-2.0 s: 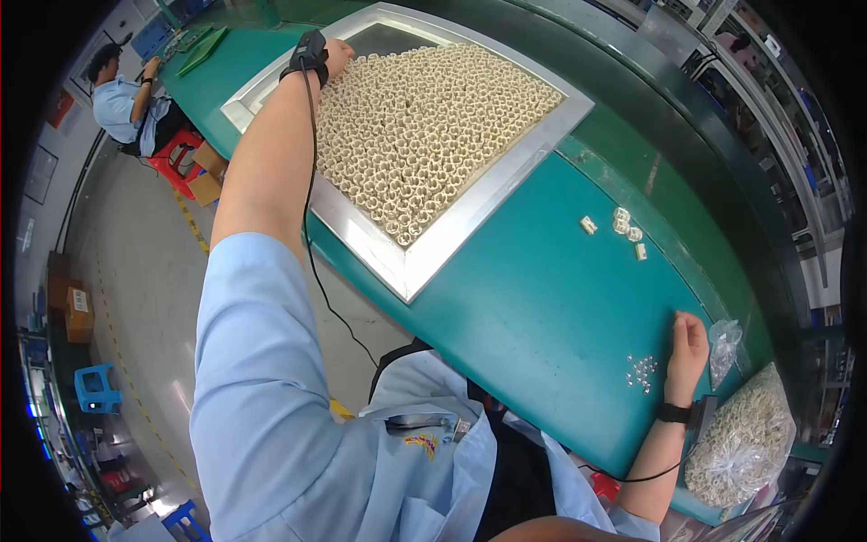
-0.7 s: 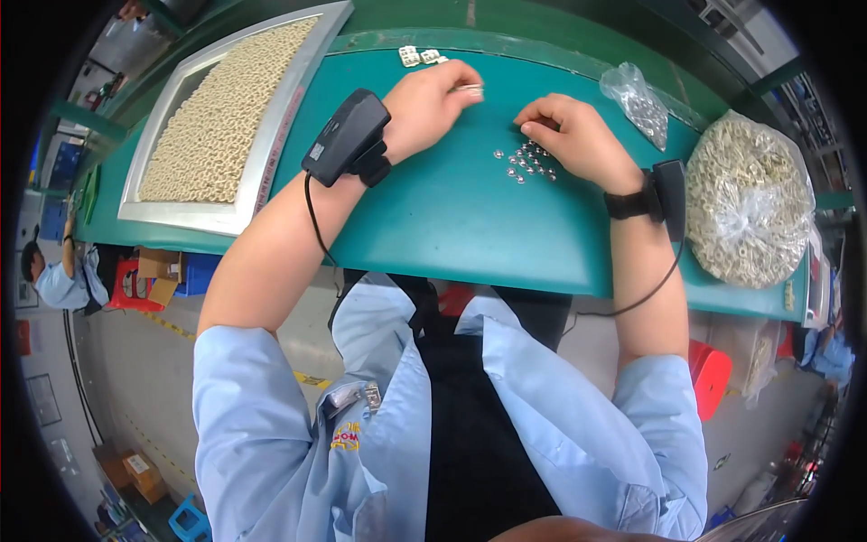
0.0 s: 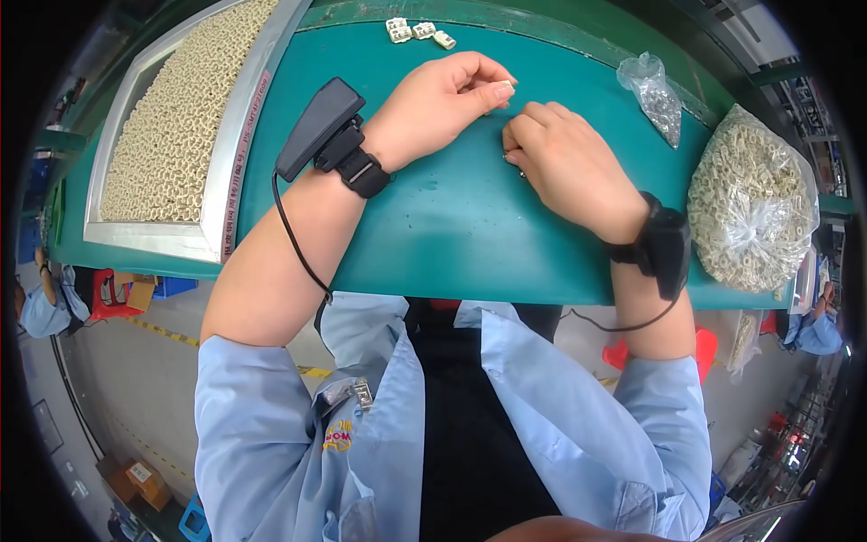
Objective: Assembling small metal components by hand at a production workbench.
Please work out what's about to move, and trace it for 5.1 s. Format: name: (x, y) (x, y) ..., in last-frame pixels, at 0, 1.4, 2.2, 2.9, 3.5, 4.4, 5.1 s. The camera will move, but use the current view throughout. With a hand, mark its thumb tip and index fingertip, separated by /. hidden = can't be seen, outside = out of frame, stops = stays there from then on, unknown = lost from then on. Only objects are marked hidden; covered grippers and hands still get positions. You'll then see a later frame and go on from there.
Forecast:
cream plastic housing: (503, 85) (519, 84) (517, 103) (518, 99) (516, 104) (519, 106) (510, 96)
small round metal contact: (507, 156) (543, 95) hidden hidden hidden (536, 101) (497, 141)
left hand: (507, 88)/(508, 84) (517, 83)/(529, 78) (521, 104)/(528, 96) (521, 100)/(527, 90) (519, 107)/(526, 95) (518, 114)/(522, 101) (519, 100)/(526, 94)
right hand: (519, 156)/(522, 148) (548, 103)/(552, 96) (541, 108)/(541, 107) (538, 110)/(538, 96) stops

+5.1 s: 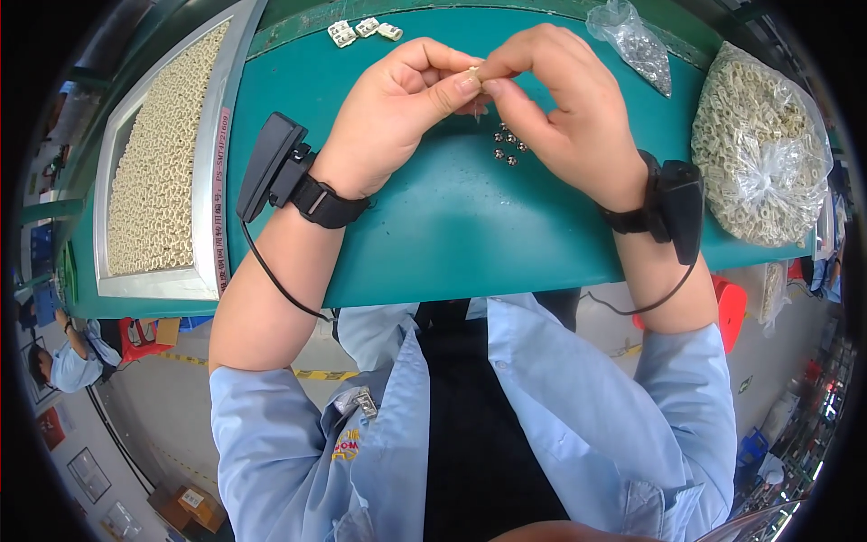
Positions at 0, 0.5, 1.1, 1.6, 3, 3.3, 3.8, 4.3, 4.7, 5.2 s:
cream plastic housing: (475, 73) (439, 38) (460, 45) (466, 51) (476, 74) (472, 72) (473, 79) (470, 76) (477, 79) (462, 60)
small round metal contact: (457, 127) (437, 164) hidden hidden hidden (482, 73) hidden hidden hidden hidden
left hand: (470, 77)/(481, 68) (436, 43)/(450, 35) (447, 47)/(453, 46) (450, 57)/(457, 50) (471, 83)/(472, 63) (455, 75)/(465, 55) (448, 84)/(466, 59) (463, 78)/(467, 63) (470, 84)/(479, 67) (455, 63)/(461, 45)
right hand: (496, 84)/(492, 69) (479, 119)/(476, 104) (451, 167)/(451, 157) (479, 110)/(492, 99) (503, 83)/(498, 64) (499, 81)/(495, 65) (499, 86)/(497, 64) (482, 75)/(463, 69) (483, 77)/(459, 75) (495, 71)/(476, 71)

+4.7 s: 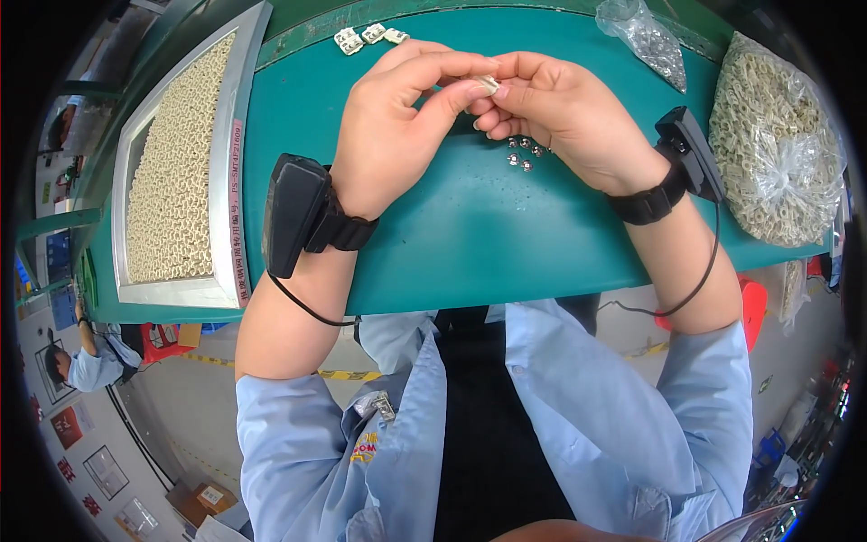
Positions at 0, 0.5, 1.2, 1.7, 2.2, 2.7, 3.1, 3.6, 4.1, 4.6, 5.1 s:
cream plastic housing: (486, 84) (470, 65) (479, 78) (479, 78) (474, 69) (480, 76) (482, 83) (481, 84) (487, 91) stops
left hand: (479, 89)/(488, 71) (463, 69)/(468, 49) (471, 81)/(477, 63) (465, 74)/(480, 65) (458, 65)/(474, 56) (465, 71)/(480, 62) unknown
right hand: (492, 81)/(469, 80) (504, 74)/(486, 74) (501, 81)/(498, 82) (495, 86)/(490, 68) (516, 69)/(506, 62) (506, 81)/(497, 68) (502, 87)/(498, 78) (500, 87)/(497, 77) (512, 95)/(506, 78) (510, 103)/(499, 82) (494, 103)/(499, 92)

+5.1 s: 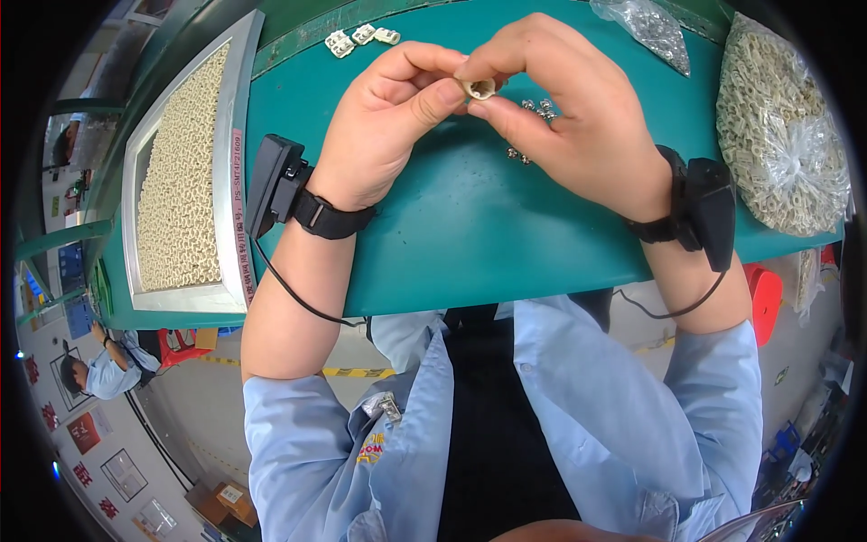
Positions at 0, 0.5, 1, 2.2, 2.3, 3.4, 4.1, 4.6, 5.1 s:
cream plastic housing: (477, 87) (469, 69) (415, 32) hidden hidden hidden hidden hidden hidden
cream plastic housing: (336, 41) (336, 41) (336, 41) (336, 41) (336, 41) (334, 41) (387, 36) (469, 77) (458, 72)
left hand: (450, 89)/(470, 64) (452, 75)/(460, 39) (428, 40)/(430, 23) (148, 166)/(144, 162) (148, 169)/(145, 165) (352, 50)/(340, 31) (391, 43)/(382, 33) (465, 76)/(473, 61) (459, 79)/(465, 62)
right hand: (481, 97)/(482, 86) (490, 83)/(471, 48) (511, 55)/(499, 38) (546, 28)/(541, 31) (544, 29)/(540, 31) (517, 19)/(516, 24) (512, 29)/(513, 30) (524, 82)/(523, 72) (528, 146)/(531, 137)

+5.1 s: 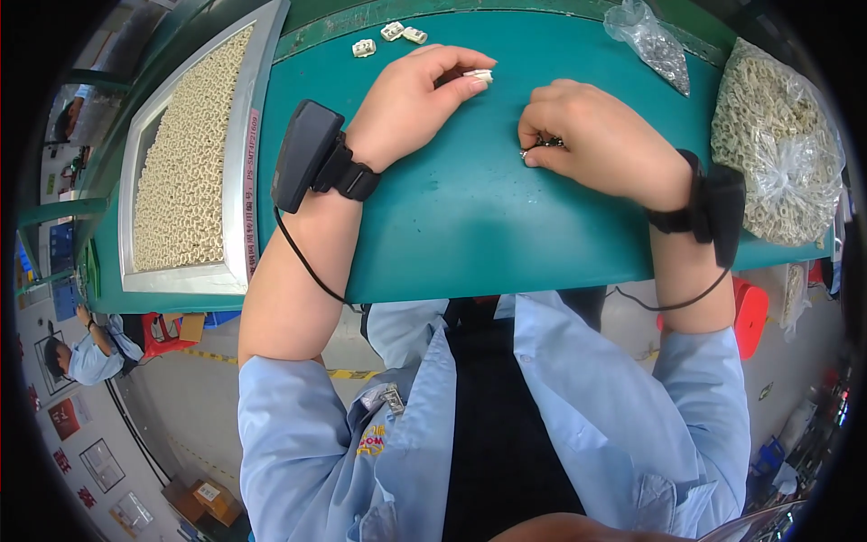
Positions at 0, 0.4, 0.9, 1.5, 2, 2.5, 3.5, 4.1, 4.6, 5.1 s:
cream plastic housing: (480, 76) (490, 84) (499, 82) (513, 91) (512, 89) (496, 71) (499, 86) (493, 83) (495, 74) (468, 57)
small round metal contact: (524, 154) (521, 156) (521, 125) (519, 66) (521, 65) (513, 69) hidden hidden hidden hidden
left hand: (479, 82)/(484, 68) (491, 90)/(496, 76) (498, 83)/(512, 69) (498, 78)/(529, 68) (498, 82)/(531, 71) (486, 68)/(500, 61) (490, 74)/(507, 69) (482, 69)/(503, 65) (483, 73)/(500, 51) (478, 68)/(482, 44)
right hand: (538, 150)/(541, 141) (543, 152)/(545, 144) (538, 110)/(544, 102) (539, 85)/(550, 72) (546, 83)/(557, 73) (527, 77)/(523, 77) (516, 90)/(519, 94) (513, 91)/(523, 87) (517, 90)/(527, 70) (528, 49)/(532, 50)

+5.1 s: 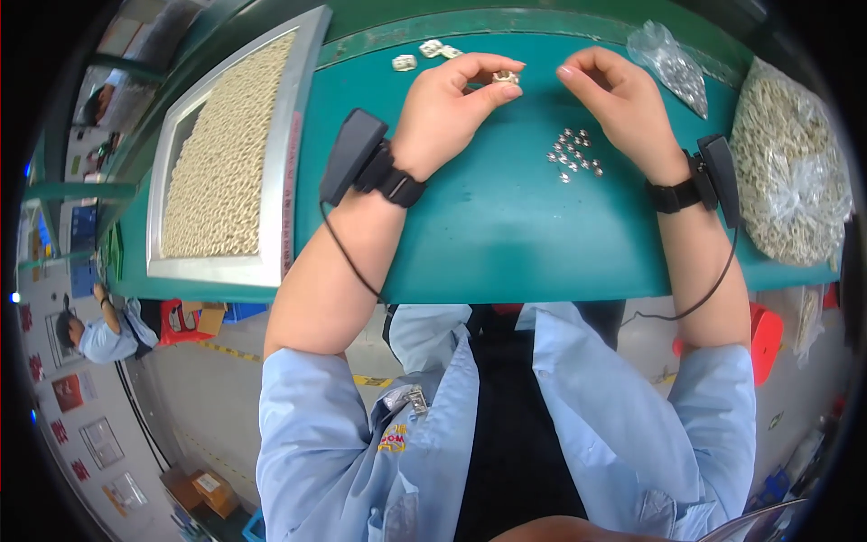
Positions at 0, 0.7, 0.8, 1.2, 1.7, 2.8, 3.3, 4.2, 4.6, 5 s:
cream plastic housing: (404, 62) (404, 62) (404, 62) (404, 62) (404, 62) hidden (509, 84) (527, 95) stops
left hand: (515, 91)/(519, 68) (194, 103)/(189, 102) (180, 123)/(173, 121) (190, 126)/(186, 124) (188, 131)/(188, 132) (445, 72)/(440, 52) (498, 73)/(503, 73) (519, 83)/(522, 85) stops
right hand: (562, 75)/(565, 76) (580, 66)/(579, 74) (583, 66)/(583, 73) (589, 71)/(590, 78) (590, 68)/(588, 75) (559, 67)/(559, 71) (559, 130)/(559, 123) (565, 157)/(569, 152) stops

